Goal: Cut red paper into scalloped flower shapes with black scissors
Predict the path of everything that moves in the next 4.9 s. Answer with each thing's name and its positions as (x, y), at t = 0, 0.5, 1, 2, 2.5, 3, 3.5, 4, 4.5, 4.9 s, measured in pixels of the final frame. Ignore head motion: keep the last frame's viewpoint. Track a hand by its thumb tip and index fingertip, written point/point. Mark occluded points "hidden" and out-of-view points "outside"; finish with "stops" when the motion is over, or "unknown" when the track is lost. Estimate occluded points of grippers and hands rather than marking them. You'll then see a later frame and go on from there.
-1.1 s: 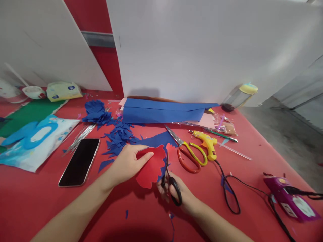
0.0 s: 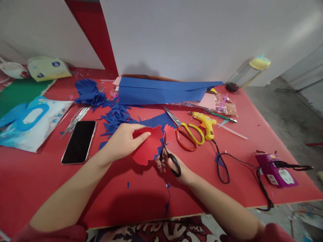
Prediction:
right hand: (169, 161)/(159, 161) (168, 160)/(162, 164) (168, 159)/(162, 165) (169, 162)/(160, 167) (170, 160)/(162, 166) (169, 160)/(163, 166) stops

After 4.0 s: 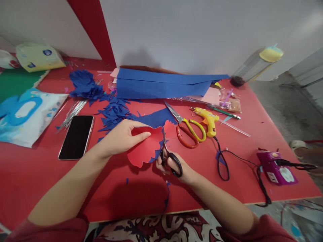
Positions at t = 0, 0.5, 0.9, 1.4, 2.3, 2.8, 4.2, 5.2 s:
black-handled scissors: (166, 151) (166, 149) (166, 150) (164, 152) (161, 155) (162, 153) (182, 146) (161, 156)
red scalloped paper with blue backing: (145, 146) (146, 145) (144, 145) (141, 148) (135, 149) (138, 142) (159, 156) (137, 147)
left hand: (150, 133)/(154, 130) (152, 132)/(155, 131) (150, 133)/(153, 132) (149, 137)/(154, 136) (144, 139)/(149, 139) (146, 132)/(149, 132) (166, 143)/(165, 144) (147, 130)/(149, 129)
right hand: (168, 160)/(163, 165) (169, 159)/(164, 165) (166, 160)/(165, 165) (167, 162)/(162, 167) (163, 165)/(164, 171) (164, 167)/(156, 165) (166, 149)/(172, 154) (164, 166)/(159, 174)

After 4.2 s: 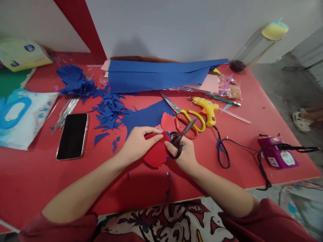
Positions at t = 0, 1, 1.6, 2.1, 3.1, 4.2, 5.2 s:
black-handled scissors: (180, 137) (158, 149) (158, 149) (158, 151) (162, 151) (169, 151) (171, 150)
red scalloped paper with blue backing: (157, 149) (133, 141) (133, 148) (132, 152) (138, 154) (150, 151) (154, 151)
left hand: (163, 136)/(163, 136) (142, 123)/(145, 122) (146, 132)/(141, 129) (146, 136)/(141, 137) (151, 136)/(146, 133) (158, 133)/(153, 133) (159, 133)/(158, 132)
right hand: (164, 142)/(171, 146) (162, 159)/(158, 167) (162, 161)/(161, 168) (161, 161)/(162, 169) (166, 161)/(159, 167) (167, 154)/(164, 166) (167, 151)/(163, 161)

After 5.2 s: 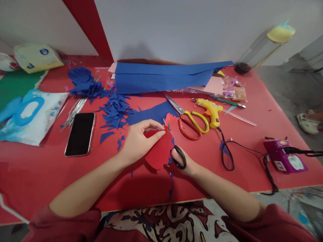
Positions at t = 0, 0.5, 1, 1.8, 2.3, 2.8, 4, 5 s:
black-handled scissors: (175, 149) (175, 148) (174, 146) (174, 145) (178, 138) (183, 138) (169, 140) (163, 144)
red scalloped paper with blue backing: (158, 149) (160, 148) (159, 147) (159, 147) (161, 150) (160, 149) (146, 128) (143, 129)
left hand: (163, 132)/(162, 131) (163, 131)/(164, 130) (163, 131)/(163, 129) (163, 129)/(162, 128) (165, 136)/(169, 135) (162, 137)/(166, 138) (143, 126)/(153, 120) (140, 126)/(151, 123)
right hand: (171, 149)/(167, 161) (173, 148)/(168, 163) (171, 147)/(168, 160) (170, 148)/(168, 159) (168, 145)/(168, 148) (167, 143)/(173, 146) (163, 149)/(164, 151) (161, 152)/(164, 158)

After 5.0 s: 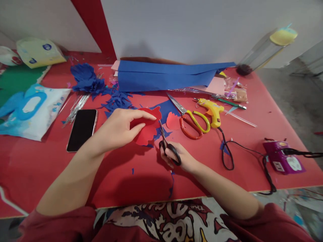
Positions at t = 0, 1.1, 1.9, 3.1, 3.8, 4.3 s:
right hand: (164, 149)/(166, 156) (169, 151)/(167, 159) (169, 150)/(170, 158) (172, 148)/(169, 157) (171, 151)/(166, 158) (172, 151)/(167, 158)

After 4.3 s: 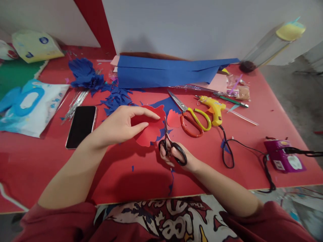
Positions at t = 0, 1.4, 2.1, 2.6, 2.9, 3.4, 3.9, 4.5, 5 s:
red scalloped paper with blue backing: (149, 125) (148, 127) (147, 127) (147, 130) stops
left hand: (147, 123)/(158, 120) (145, 124)/(157, 121) (144, 124)/(155, 124) (144, 127)/(153, 130) (144, 127)/(154, 130) (142, 125)/(152, 128) (144, 126)/(154, 128) (142, 126)/(153, 128) (142, 128)/(152, 131)
right hand: (172, 149)/(167, 156) (169, 150)/(169, 157) (170, 152)/(168, 159) (171, 152)/(164, 158) (171, 153)/(164, 159) (169, 152)/(166, 160) (170, 151)/(167, 159) (168, 152)/(168, 159) (169, 155)/(165, 162)

